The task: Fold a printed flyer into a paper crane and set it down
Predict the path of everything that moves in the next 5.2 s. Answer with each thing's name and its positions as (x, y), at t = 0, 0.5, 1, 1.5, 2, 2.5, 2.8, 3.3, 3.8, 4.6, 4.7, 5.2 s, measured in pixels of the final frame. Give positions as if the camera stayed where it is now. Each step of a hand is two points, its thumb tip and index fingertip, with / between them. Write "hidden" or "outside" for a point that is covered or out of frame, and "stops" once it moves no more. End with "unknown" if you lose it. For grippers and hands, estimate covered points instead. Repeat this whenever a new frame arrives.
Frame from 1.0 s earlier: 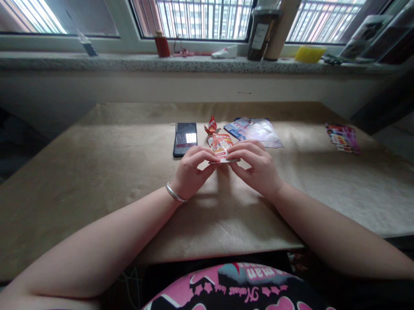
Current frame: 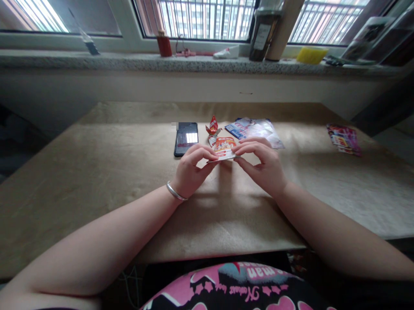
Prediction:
partly folded printed flyer: (224, 149) (226, 146) (227, 152) (227, 150) (225, 158) (226, 164) (227, 163) (228, 164) (227, 158) (229, 153) (229, 152) (228, 158)
left hand: (219, 162)/(216, 162) (222, 164)/(219, 165) (221, 163)/(219, 165) (223, 165)/(222, 167) (225, 167)/(221, 168) (223, 169)/(219, 173) (222, 168)/(217, 172) (220, 168)/(216, 172) (221, 167)/(216, 169) (221, 166)/(219, 167) stops
right hand: (236, 158)/(236, 157) (235, 165)/(231, 166) (234, 164)/(232, 168) (230, 167)/(226, 170) (229, 167)/(225, 168) (232, 167)/(229, 169) (234, 165)/(232, 167) (235, 165)/(233, 167) (235, 163)/(232, 163) (236, 162)/(233, 164) (236, 162)/(233, 163) (232, 167)/(230, 170)

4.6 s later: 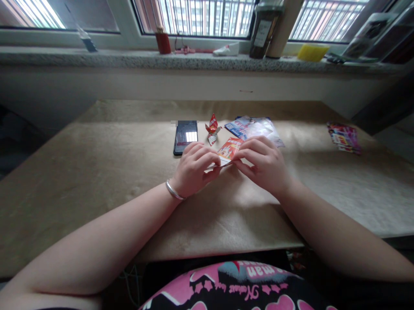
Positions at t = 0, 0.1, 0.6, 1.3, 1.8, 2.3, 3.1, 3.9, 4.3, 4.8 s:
partly folded printed flyer: (228, 152) (228, 151) (228, 157) (228, 157) (231, 150) (232, 146) (223, 153) (226, 153) (223, 158) (223, 159)
left hand: (221, 165)/(219, 166) (221, 164)/(219, 164) (223, 166)/(221, 166) (222, 163)/(219, 163) (217, 160)/(216, 159) (210, 152)/(210, 150) (205, 155)/(208, 154) (210, 156)/(216, 155) (207, 153)/(208, 144) (215, 167)/(214, 166)
right hand: (236, 161)/(233, 163) (236, 161)/(233, 162) (232, 166)/(230, 169) (235, 162)/(235, 164) (240, 160)/(238, 163) (240, 159)/(240, 163) (236, 160)/(234, 161) (233, 166)/(233, 167) (233, 176)/(234, 176) (237, 175)/(235, 175)

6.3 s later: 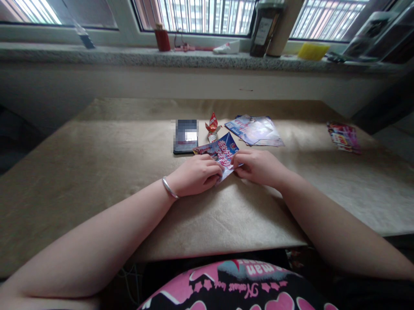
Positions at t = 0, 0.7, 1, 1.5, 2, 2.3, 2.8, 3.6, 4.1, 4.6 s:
left hand: (220, 178)/(222, 178) (226, 187)/(232, 181) (225, 187)/(235, 179) (225, 191)/(238, 183) (224, 192)/(236, 184) (225, 193)/(237, 183) (225, 192)/(236, 182) (225, 192)/(235, 180) (226, 188)/(227, 180) (221, 182)/(223, 179)
right hand: (238, 169)/(237, 171) (237, 160)/(233, 162) (237, 159)/(230, 159) (233, 162)/(231, 163) (233, 158)/(230, 153) (234, 154)/(233, 147) (232, 152)/(235, 146) (229, 154)/(232, 147) (231, 157)/(236, 156) (234, 163)/(238, 163)

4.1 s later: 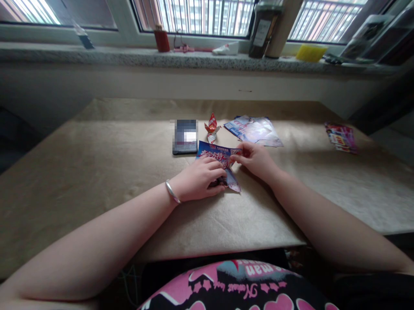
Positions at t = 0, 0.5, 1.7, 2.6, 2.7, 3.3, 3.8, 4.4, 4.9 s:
partly folded printed flyer: (221, 162) (222, 162) (221, 160) (218, 160) (219, 160) (220, 155) (219, 152) (220, 150) (222, 149)
left hand: (225, 188)/(226, 180) (220, 182)/(223, 179) (215, 172)/(225, 146) (221, 171)/(222, 137) (221, 170)/(224, 139) (217, 166)/(226, 142) (220, 161)/(220, 158) (220, 162)/(222, 160) (218, 160)/(219, 158)
right hand: (230, 157)/(235, 157) (233, 163)/(237, 164) (233, 165)/(234, 165) (230, 161)/(227, 154) (228, 162)/(227, 155) (227, 162)/(229, 161) (228, 161)/(228, 161) (230, 160)/(229, 160) (232, 158)/(231, 158)

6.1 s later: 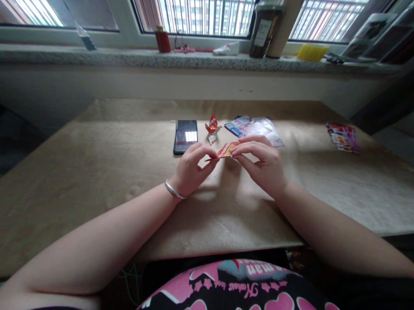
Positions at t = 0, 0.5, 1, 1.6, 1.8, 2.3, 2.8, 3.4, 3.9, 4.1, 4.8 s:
partly folded printed flyer: (226, 152) (224, 157) (224, 160) (223, 161) (223, 162) (225, 160) (227, 158) (229, 154) (228, 150) (228, 149) (220, 155)
left hand: (219, 160)/(218, 159) (221, 161)/(219, 163) (221, 164)/(219, 167) (222, 166)/(221, 167) (223, 167)/(220, 170) (222, 167)/(221, 170) (220, 164)/(216, 168) (215, 161)/(218, 160) (211, 153)/(215, 150) (211, 152)/(215, 149) (206, 157)/(211, 154)
right hand: (236, 155)/(231, 158) (232, 160)/(230, 163) (230, 164)/(227, 166) (227, 167)/(225, 167) (228, 167)/(225, 168) (230, 166)/(229, 168) (236, 162)/(234, 164) (238, 160)/(236, 162) (239, 159)/(239, 162) (239, 159)/(238, 162) (233, 160)/(232, 162)

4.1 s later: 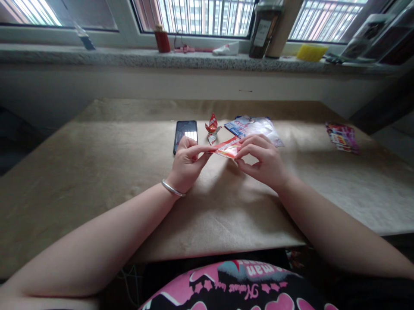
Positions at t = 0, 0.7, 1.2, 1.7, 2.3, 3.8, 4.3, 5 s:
partly folded printed flyer: (228, 149) (221, 155) (223, 154) (228, 153) (221, 158) stops
left hand: (211, 152)/(216, 149) (207, 157)/(212, 155) (211, 160)/(221, 154) (217, 165)/(225, 161) (207, 157)/(207, 153) (220, 185)/(228, 171) (221, 185)/(227, 173) (221, 185)/(226, 175)
right hand: (239, 159)/(239, 162) (233, 160)/(233, 162) (238, 154)/(234, 152) (236, 157)/(234, 159) (235, 173)/(235, 176) (233, 165)/(230, 168) (233, 164)/(232, 164) (235, 156)/(237, 156)

